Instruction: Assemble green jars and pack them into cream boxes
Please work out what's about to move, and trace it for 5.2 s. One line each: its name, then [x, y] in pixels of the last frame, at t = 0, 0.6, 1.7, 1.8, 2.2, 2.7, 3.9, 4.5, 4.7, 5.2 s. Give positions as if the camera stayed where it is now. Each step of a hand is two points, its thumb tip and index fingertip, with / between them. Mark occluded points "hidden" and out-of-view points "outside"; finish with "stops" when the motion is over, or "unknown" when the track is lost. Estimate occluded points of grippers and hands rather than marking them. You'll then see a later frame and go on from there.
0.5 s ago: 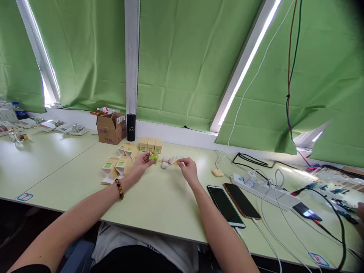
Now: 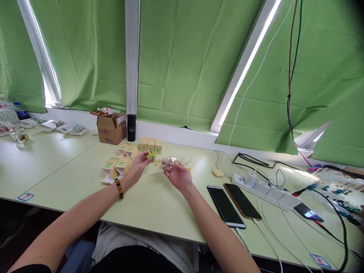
green jar lid: [152, 155] [151, 155] [159, 161] [159, 162] [160, 163] [163, 162] [164, 162] [164, 166] [165, 168] [159, 170]
clear jar base: [169, 164] [166, 165] [160, 169] [160, 169] [160, 167] [163, 166] [162, 164] [167, 167] [168, 168] [160, 174]
left hand: [153, 158]/[151, 153] [151, 159]/[150, 151] [156, 165]/[160, 156] [156, 165]/[160, 156] [154, 163]/[156, 151] [160, 171]/[159, 156] [161, 170]/[160, 158] [161, 170]/[163, 157] [162, 172]/[166, 161] [163, 176]/[160, 170]
right hand: [173, 164]/[173, 162] [170, 164]/[171, 157] [164, 166]/[165, 161] [164, 166]/[165, 161] [166, 165]/[167, 160] [167, 164]/[169, 159] [169, 164]/[167, 159] [169, 167]/[166, 160] [168, 166]/[164, 161] [180, 158]/[177, 160]

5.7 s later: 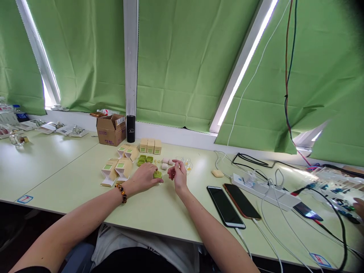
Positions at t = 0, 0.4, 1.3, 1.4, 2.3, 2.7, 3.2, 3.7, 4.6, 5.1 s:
cream box with green label: [123, 168] [123, 168] [126, 165] [128, 167] [160, 149] [165, 156] [165, 161] stops
left hand: [163, 181]/[156, 175] [162, 179]/[158, 171] [130, 171]/[123, 167] [132, 173]/[124, 169] [157, 163]/[159, 153] [159, 167]/[161, 157] [157, 169]/[162, 161] stops
right hand: [176, 160]/[173, 162] [175, 160]/[172, 163] [173, 162]/[171, 163] [173, 162]/[171, 163] [164, 169]/[169, 155] [168, 168]/[168, 156] [168, 172]/[170, 160] [166, 170]/[167, 158] [166, 168]/[167, 159] [168, 168]/[167, 159]

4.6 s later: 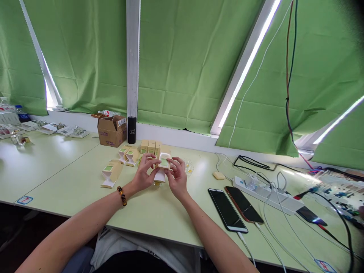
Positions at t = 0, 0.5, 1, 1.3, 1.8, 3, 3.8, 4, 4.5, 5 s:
cream box with green label: [164, 162] [164, 162] [166, 160] [166, 160] [164, 161] [162, 161] [162, 161] [162, 161] [161, 161] [161, 154]
left hand: [157, 168]/[160, 163] [157, 169]/[160, 163] [163, 183]/[163, 162] [162, 178]/[162, 161] [161, 177]/[162, 161] [158, 169]/[157, 162] [158, 170]/[157, 164] [158, 171]/[157, 165] [158, 171]/[156, 166] [157, 168]/[156, 156]
right hand: [167, 169]/[168, 160] [169, 170]/[168, 161] [170, 170]/[171, 160] [170, 172]/[171, 160] [169, 171]/[169, 160] [165, 176]/[166, 161] [166, 172]/[165, 162] [166, 172]/[165, 162] [166, 172]/[164, 163] [162, 176]/[160, 164]

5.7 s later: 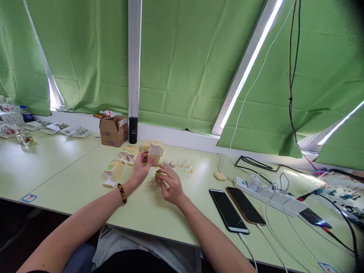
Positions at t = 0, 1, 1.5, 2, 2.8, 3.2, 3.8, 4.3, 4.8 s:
green jar lid: [158, 177] [176, 163] [178, 163] [171, 165] [165, 170] [160, 174] [160, 176] stops
clear jar base: [158, 184] [172, 164] [172, 163] [165, 165] [162, 173] hidden hidden hidden hidden
cream box with green label: [155, 155] [162, 174] [162, 176] [162, 178] [161, 180] stops
left hand: [153, 158]/[149, 153] [159, 175]/[160, 168] [160, 169]/[159, 164] [160, 171]/[163, 164] [155, 172]/[163, 162] [155, 173]/[163, 162] [155, 174]/[164, 162] [155, 173]/[163, 162] [160, 172]/[160, 166]
right hand: [161, 181]/[156, 181] [174, 168]/[180, 159] [175, 168]/[181, 160] [170, 171]/[174, 162] [165, 177]/[165, 169] [164, 174]/[163, 174] [164, 173]/[162, 174] [167, 169]/[164, 168] [168, 171]/[171, 164]

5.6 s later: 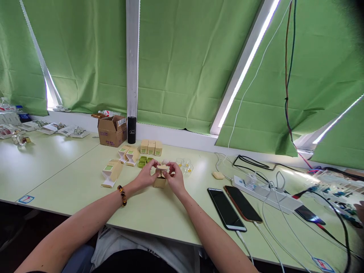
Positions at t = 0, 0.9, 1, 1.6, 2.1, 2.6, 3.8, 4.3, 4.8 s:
cream box with green label: [160, 180] [159, 181] [159, 181] [159, 181] [160, 178] [159, 177] [163, 166] [168, 151] [168, 154]
left hand: [159, 172]/[160, 167] [157, 176]/[158, 175] [156, 176]/[158, 176] [156, 175]/[156, 177] [149, 170]/[151, 173] [149, 171]/[152, 174] [160, 168]/[168, 160] [166, 152]/[172, 147] [165, 149]/[171, 142]
right hand: [165, 172]/[166, 166] [165, 176]/[164, 176] [165, 176]/[164, 176] [165, 179]/[166, 180] [169, 176]/[171, 172] [169, 176]/[171, 174] [170, 181]/[168, 179] [168, 180]/[167, 178] [172, 168]/[169, 168]

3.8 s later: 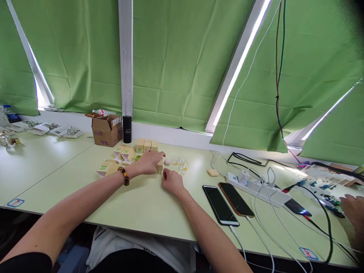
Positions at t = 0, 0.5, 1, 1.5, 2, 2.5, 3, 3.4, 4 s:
cream box with green label: [159, 165] [164, 150] [163, 153] [162, 152] [162, 148] stops
left hand: [156, 166]/[164, 159] [162, 151]/[168, 146] [161, 148]/[167, 141] [141, 172]/[146, 172] [144, 172]/[148, 172] [144, 173]/[148, 173] [141, 173]/[143, 175] [135, 164]/[135, 164] [141, 167]/[143, 170]
right hand: [166, 179]/[165, 178] [164, 179]/[163, 176] [168, 166]/[165, 167] [165, 158]/[162, 156] [165, 155]/[163, 151] [166, 155]/[163, 151] [154, 181]/[154, 180] [154, 179]/[153, 178] [158, 174]/[158, 166]

